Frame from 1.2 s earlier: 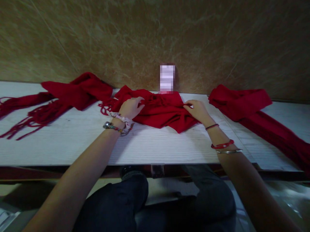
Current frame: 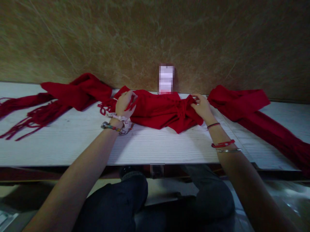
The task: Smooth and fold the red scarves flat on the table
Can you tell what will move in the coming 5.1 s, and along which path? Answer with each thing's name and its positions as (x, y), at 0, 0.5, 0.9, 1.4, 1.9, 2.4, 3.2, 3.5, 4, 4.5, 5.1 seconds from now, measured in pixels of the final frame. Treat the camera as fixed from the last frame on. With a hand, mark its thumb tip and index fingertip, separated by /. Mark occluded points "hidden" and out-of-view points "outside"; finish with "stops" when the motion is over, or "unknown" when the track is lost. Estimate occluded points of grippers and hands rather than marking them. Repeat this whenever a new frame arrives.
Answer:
red fringed scarf: (159, 110) (159, 111) (159, 110) (158, 110) (161, 108) (164, 106) (163, 109) (162, 108) (163, 108) (163, 108) (163, 104)
left hand: (134, 100)/(136, 99) (143, 106)/(148, 99) (131, 93)/(133, 87) (144, 103)/(149, 90) (154, 126)/(159, 114) (140, 94)/(142, 89) (154, 114)/(156, 104) (147, 106)/(152, 101) (141, 101)/(147, 93) (155, 121)/(163, 107) (147, 101)/(151, 91)
right hand: (192, 103)/(190, 96) (191, 102)/(186, 103) (200, 95)/(201, 96) (193, 103)/(192, 104) (192, 111)/(194, 112) (206, 87)/(204, 92) (182, 116)/(179, 115) (186, 107)/(184, 108) (190, 101)/(188, 98) (175, 115)/(172, 113) (194, 94)/(190, 95)

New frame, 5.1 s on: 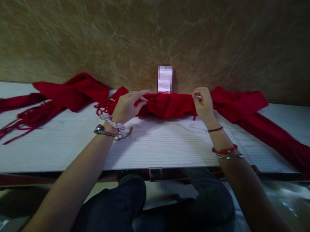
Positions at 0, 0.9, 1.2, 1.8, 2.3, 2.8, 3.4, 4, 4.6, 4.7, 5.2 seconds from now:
red fringed scarf: (162, 105) (162, 109) (162, 109) (160, 109) (161, 109) (163, 100) (159, 112) (160, 112) (159, 115) (159, 115) (164, 117)
left hand: (146, 102)/(150, 92) (153, 115)/(156, 111) (154, 126)/(159, 115) (149, 110)/(152, 103) (147, 108)/(151, 103) (128, 86)/(131, 85) (146, 106)/(150, 105) (152, 109)/(157, 105) (146, 102)/(148, 103) (146, 105)/(150, 105) (160, 124)/(162, 110)
right hand: (193, 95)/(190, 97) (181, 110)/(179, 111) (178, 121)/(176, 117) (178, 125)/(177, 122) (179, 119)/(178, 121) (210, 87)/(206, 90) (183, 107)/(178, 105) (181, 105)/(180, 107) (183, 106)/(184, 107) (183, 108)/(181, 108) (177, 113)/(174, 109)

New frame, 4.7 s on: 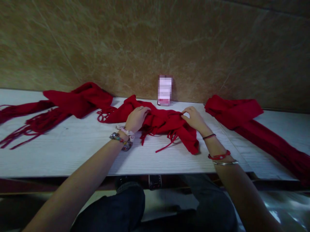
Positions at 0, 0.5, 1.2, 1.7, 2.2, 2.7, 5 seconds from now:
red fringed scarf: (160, 121) (164, 123) (164, 123) (161, 110) (161, 114) (165, 116) (162, 118)
left hand: (148, 112)/(151, 112) (160, 130)/(162, 117) (162, 128)/(167, 111) (143, 103)/(143, 92) (134, 109)/(140, 100) (159, 123)/(160, 107) (129, 104)/(129, 97)
right hand: (182, 115)/(181, 115) (176, 119)/(173, 116) (175, 124)/(174, 120) (187, 107)/(188, 107) (191, 110)/(190, 111) (176, 119)/(174, 114) unknown

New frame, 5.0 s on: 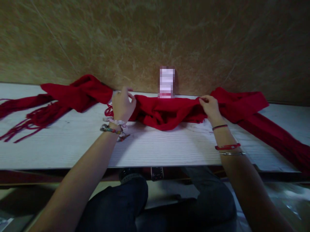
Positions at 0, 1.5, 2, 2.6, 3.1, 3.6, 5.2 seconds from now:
red fringed scarf: (164, 112) (165, 111) (168, 112) (170, 113) (168, 112) (165, 105) (162, 109)
left hand: (129, 97)/(129, 90) (154, 112)/(157, 98) (162, 116)/(164, 100) (157, 118)/(170, 111) (155, 113)/(163, 106) (127, 90)/(126, 80) (129, 106)/(134, 99)

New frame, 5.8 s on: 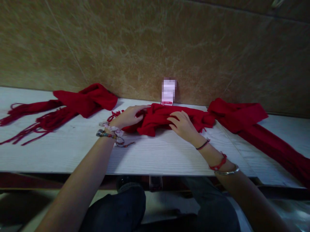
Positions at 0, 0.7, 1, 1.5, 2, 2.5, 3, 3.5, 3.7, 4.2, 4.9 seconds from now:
red fringed scarf: (161, 117) (164, 115) (164, 116) (165, 117) (166, 117) (166, 117) (167, 114) (169, 117) (166, 117) (165, 116) (167, 115)
left hand: (142, 116)/(151, 108) (134, 106)/(136, 101) (138, 107)/(144, 99) (149, 115)/(156, 109) (153, 120)/(155, 116) (152, 117)/(156, 113) (139, 98)/(140, 97) (154, 114)/(159, 109) (155, 115)/(159, 112) (157, 117)/(161, 114) (138, 99)/(142, 100)
right hand: (170, 125)/(166, 121) (203, 108)/(202, 110) (197, 110)/(192, 108) (180, 121)/(171, 118) (180, 129)/(176, 122) (176, 122)/(176, 122) (201, 103)/(199, 108) (187, 114)/(180, 112) (174, 121)/(170, 119) (164, 137)/(164, 128) (197, 107)/(195, 109)

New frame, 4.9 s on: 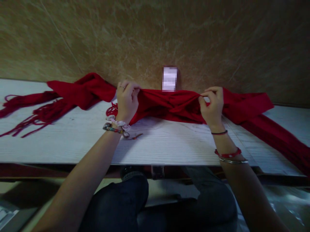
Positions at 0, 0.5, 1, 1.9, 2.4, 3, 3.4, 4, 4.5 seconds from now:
left hand: (137, 88)/(141, 90) (158, 112)/(160, 107) (161, 124)/(159, 116) (143, 107)/(150, 106) (158, 114)/(157, 114) (150, 95)/(150, 97) (147, 107)/(154, 107) (160, 113)/(161, 114) (157, 107)/(157, 108)
right hand: (200, 97)/(198, 98) (181, 111)/(176, 108) (173, 119)/(169, 114) (185, 110)/(184, 111) (175, 119)/(173, 117) (197, 96)/(195, 98) (185, 108)/(183, 105) (174, 115)/(173, 118) (175, 115)/(177, 117)

